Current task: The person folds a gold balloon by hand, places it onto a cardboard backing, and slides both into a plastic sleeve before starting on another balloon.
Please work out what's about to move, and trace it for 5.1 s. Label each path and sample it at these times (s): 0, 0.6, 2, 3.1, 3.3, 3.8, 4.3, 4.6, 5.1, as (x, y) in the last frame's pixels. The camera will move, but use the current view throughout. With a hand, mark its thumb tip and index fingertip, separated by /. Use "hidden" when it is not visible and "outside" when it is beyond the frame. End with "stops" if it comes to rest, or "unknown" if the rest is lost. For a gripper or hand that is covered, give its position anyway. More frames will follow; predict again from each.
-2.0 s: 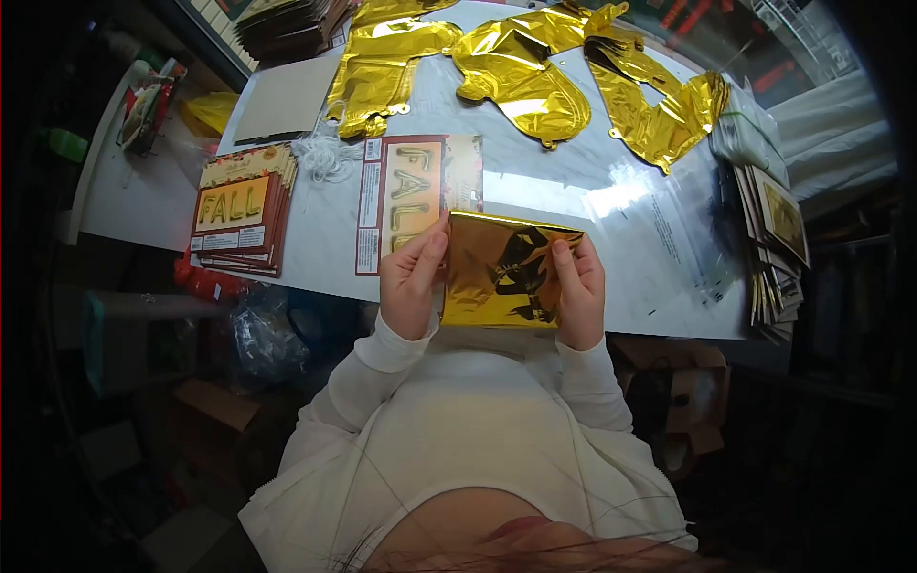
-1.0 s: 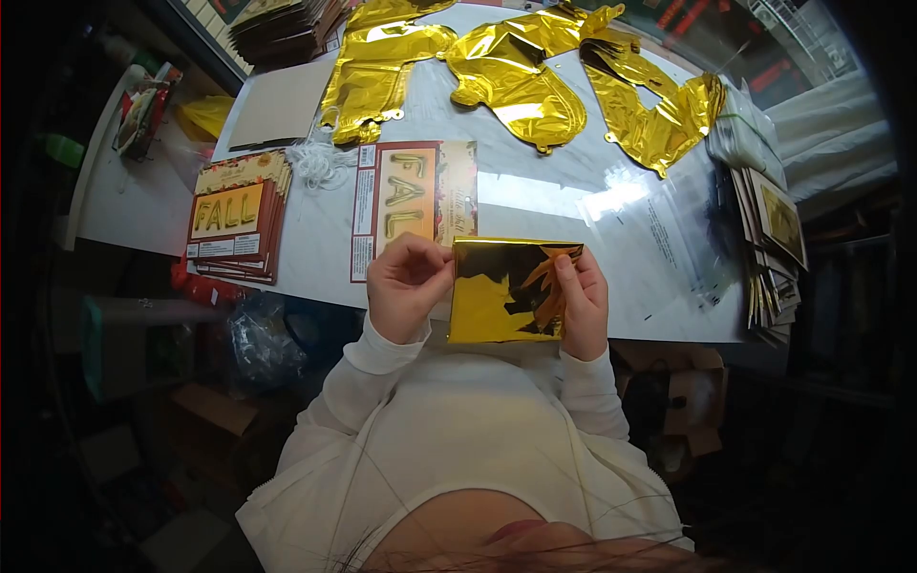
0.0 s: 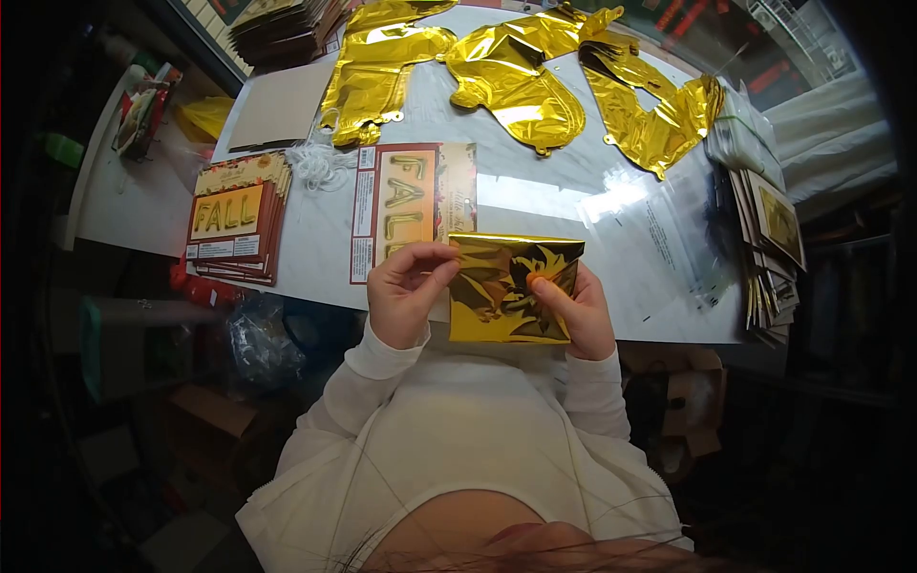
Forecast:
folded gold foil balloon: (512, 289) (674, 243) (597, 255) (507, 274) (505, 273) stops
cardboard backing card printed FALL: (413, 208) (460, 297) (490, 263) stops
left hand: (448, 270)/(447, 245) (394, 324)/(400, 295) (446, 235)/(450, 226) (505, 293)/(500, 229) (505, 293)/(497, 230) (502, 304)/(484, 232) unknown
right hand: (537, 282)/(533, 261) (686, 269)/(681, 246) (620, 260)/(602, 234) (568, 262)/(578, 235) (530, 271)/(540, 227) (525, 269)/(535, 220) (551, 221)/(552, 203) (545, 221)/(544, 213) (523, 256)/(536, 209)

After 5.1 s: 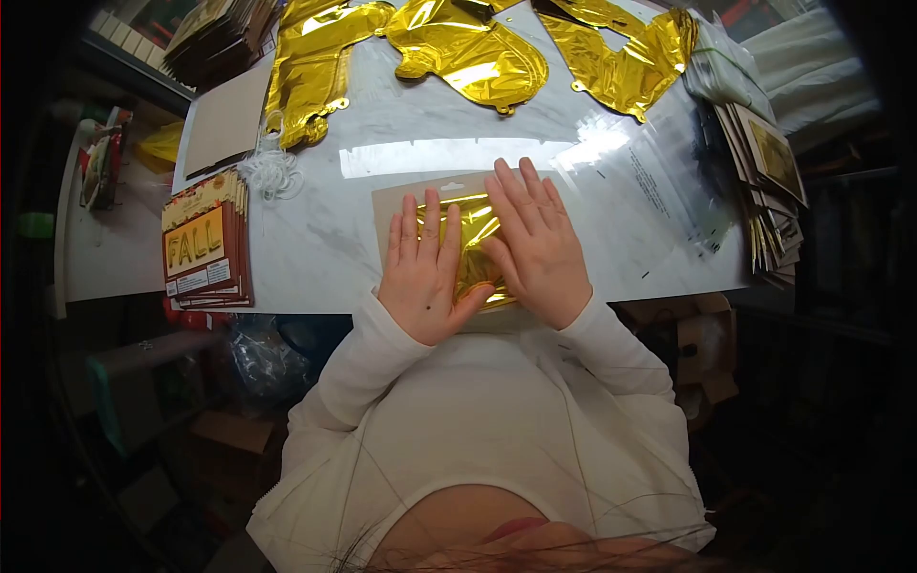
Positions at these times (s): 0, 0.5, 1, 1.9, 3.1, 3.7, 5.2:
right hand: (498, 230)/(504, 176) (487, 248)/(506, 181) (532, 193)/(529, 192) (526, 191)/(524, 185) (475, 257)/(504, 183) (468, 264)/(512, 185) (539, 203)/(530, 190)

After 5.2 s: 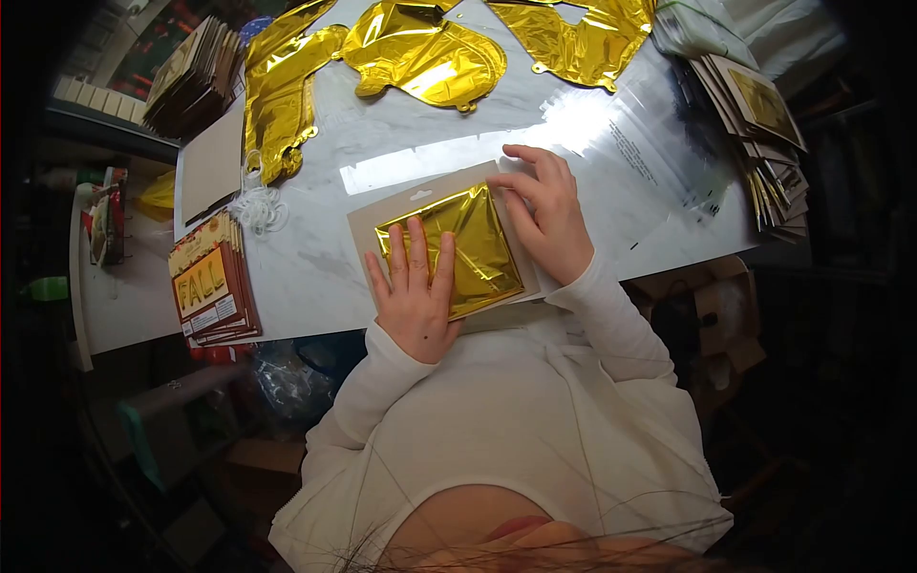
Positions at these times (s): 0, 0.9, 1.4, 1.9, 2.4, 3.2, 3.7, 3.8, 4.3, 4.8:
folded gold foil balloon: (451, 254) (451, 256) (450, 256) (450, 253) (444, 289) (501, 328) (499, 318) (493, 305) stops
cardboard backing card printed FALL: (443, 246) (443, 246) (443, 246) (443, 246) (444, 279) (508, 318) (504, 309) (497, 295) stops
clear plastic sleeve: (630, 169) (630, 169) (630, 169) (625, 164) (574, 155) (537, 166) (528, 164) (532, 174) (531, 187) (531, 198)
left hand: (457, 310)/(448, 234) (453, 307)/(448, 232) (457, 305)/(447, 233) (442, 304)/(446, 234) (434, 313)/(447, 266) (475, 347)/(514, 318) (470, 342)/(514, 312) (463, 333)/(508, 298) (454, 330)/(500, 292) (457, 331)/(502, 293)
right hand: (511, 195)/(499, 183) (476, 187)/(482, 177) (484, 200)/(476, 186) (500, 190)/(496, 166) (552, 238)/(548, 196) (524, 229)/(513, 208) (524, 217)/(516, 206) (530, 223)/(515, 210) (542, 243)/(527, 227) (571, 261)/(567, 253)

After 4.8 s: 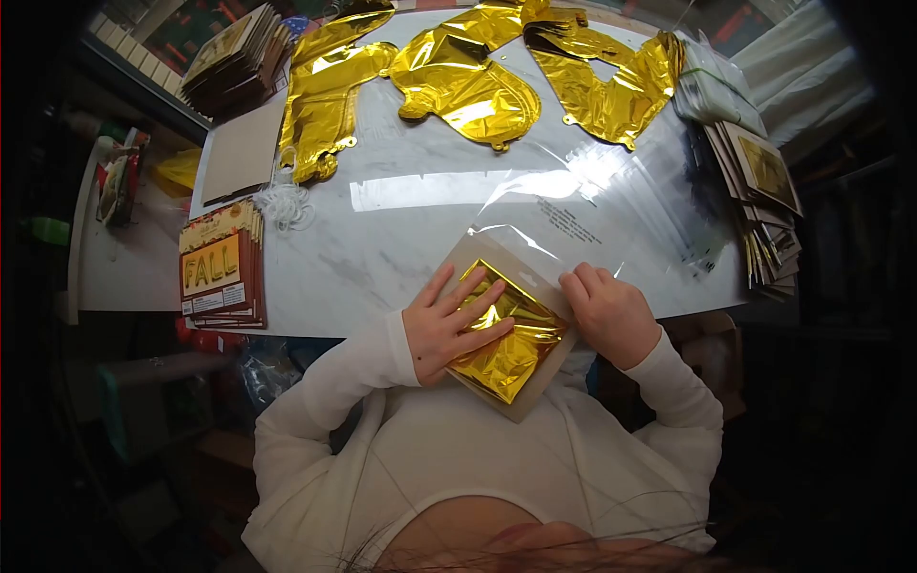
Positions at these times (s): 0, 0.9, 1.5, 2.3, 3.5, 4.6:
folded gold foil balloon: (497, 331) (496, 331) (494, 329) (500, 305) (514, 263) (463, 275)
cardboard backing card printed FALL: (500, 324) (497, 324) (493, 322) (498, 297) (515, 255) (453, 269)
clear plastic sleeve: (547, 239) (545, 247) (540, 251) (528, 253) (515, 252) (453, 267)
left hand: (464, 353)/(512, 322) (468, 351)/(512, 321) (466, 343)/(514, 317) (458, 363)/(486, 353) (487, 346)/(503, 331) (470, 332)/(460, 271)
right hand: (577, 300)/(576, 292) (554, 301)/(546, 285) (533, 326)/(532, 308) (517, 296)/(505, 236) (528, 326)/(504, 287) (398, 155)/(385, 132)

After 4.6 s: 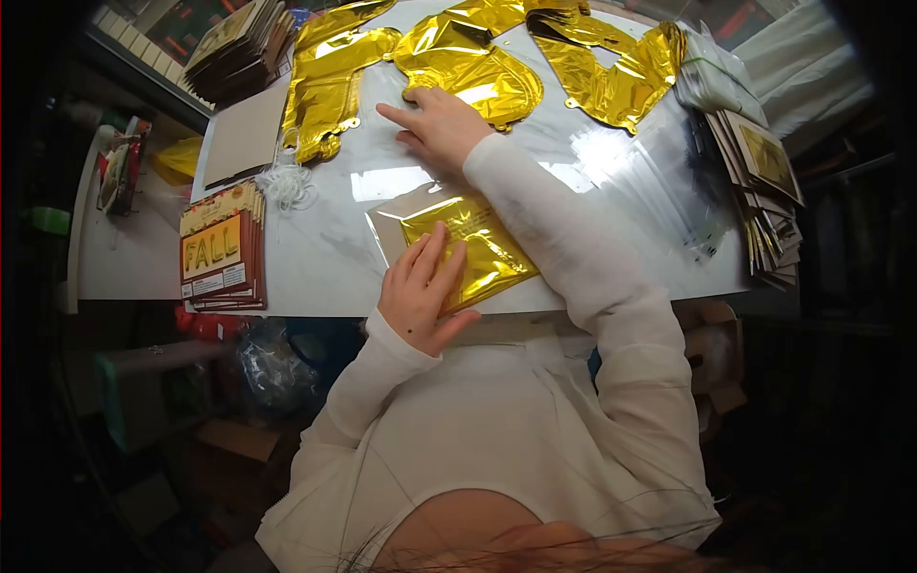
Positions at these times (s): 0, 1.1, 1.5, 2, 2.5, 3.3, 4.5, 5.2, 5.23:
cardboard backing card printed FALL: (456, 245) (453, 227) (456, 229) (458, 229) (462, 230) (465, 231) hidden (471, 235) (471, 234)
clear plastic sleeve: (456, 244) (453, 226) (456, 227) (458, 227) (462, 228) (465, 230) hidden (471, 233) (471, 233)
left hand: (472, 310)/(463, 247) (466, 284)/(464, 264) (475, 290)/(478, 251) (476, 295)/(481, 251) (478, 298)/(491, 253) (484, 314)/(506, 269) unknown
right hand: (401, 134)/(389, 112) (585, 284)/(584, 277) (546, 282)/(549, 276) (540, 275)/(538, 261) (541, 278)/(538, 266) (550, 282)/(542, 268) (566, 291)/(566, 282) (567, 340)/(574, 318) (559, 330)/(564, 304)

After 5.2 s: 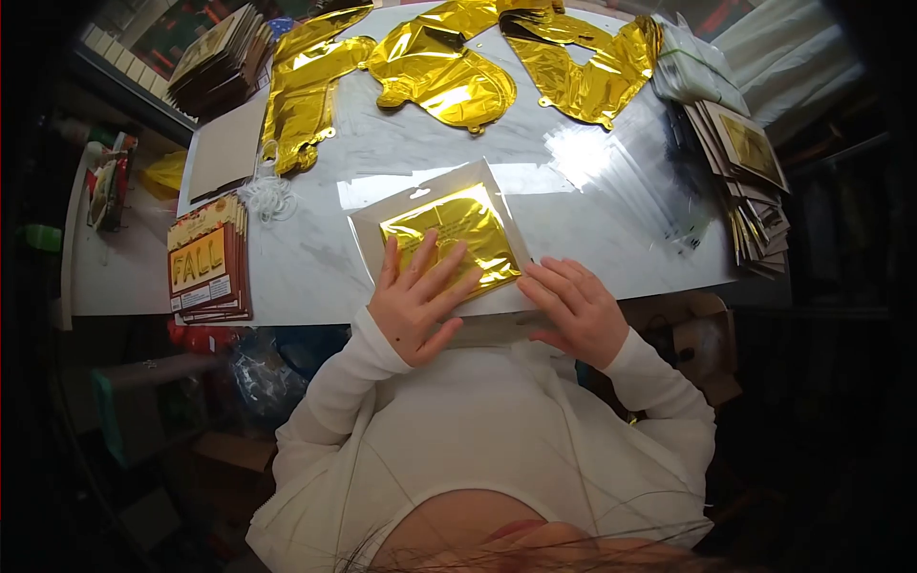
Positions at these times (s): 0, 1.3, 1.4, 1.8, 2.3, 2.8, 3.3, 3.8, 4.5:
folded gold foil balloon: (450, 244) (459, 263) (477, 266) (759, 139) (750, 140) (750, 140) (750, 140) (750, 140) hidden
cardboard backing card printed FALL: (443, 238) (455, 254) (471, 257) (746, 137) (748, 143) (748, 143) (748, 143) (748, 143) hidden
clear plastic sleeve: (443, 236) (456, 251) (471, 254) (746, 135) (747, 141) (747, 141) (747, 141) (747, 141) hidden
gold foil letter balloon: (595, 86) (595, 86) (595, 86) (595, 86) (595, 86) (598, 59) (590, 51) (592, 57) (615, 27)
left hand: (452, 321)/(476, 274) (409, 308)/(394, 291) (407, 301)/(388, 285) (400, 298)/(397, 282) (632, 503)/(639, 544) (583, 372)/(609, 363) (395, 198)/(388, 174) (382, 138)/(380, 129) (574, 139)/(568, 105)
right hand: (538, 329)/(541, 303) (501, 323)/(479, 304) (515, 323)/(493, 306) (794, 178)/(794, 166) (640, 122)/(637, 108) (564, 101)/(567, 101) (565, 91)/(571, 86) (572, 81)/(579, 86) outside

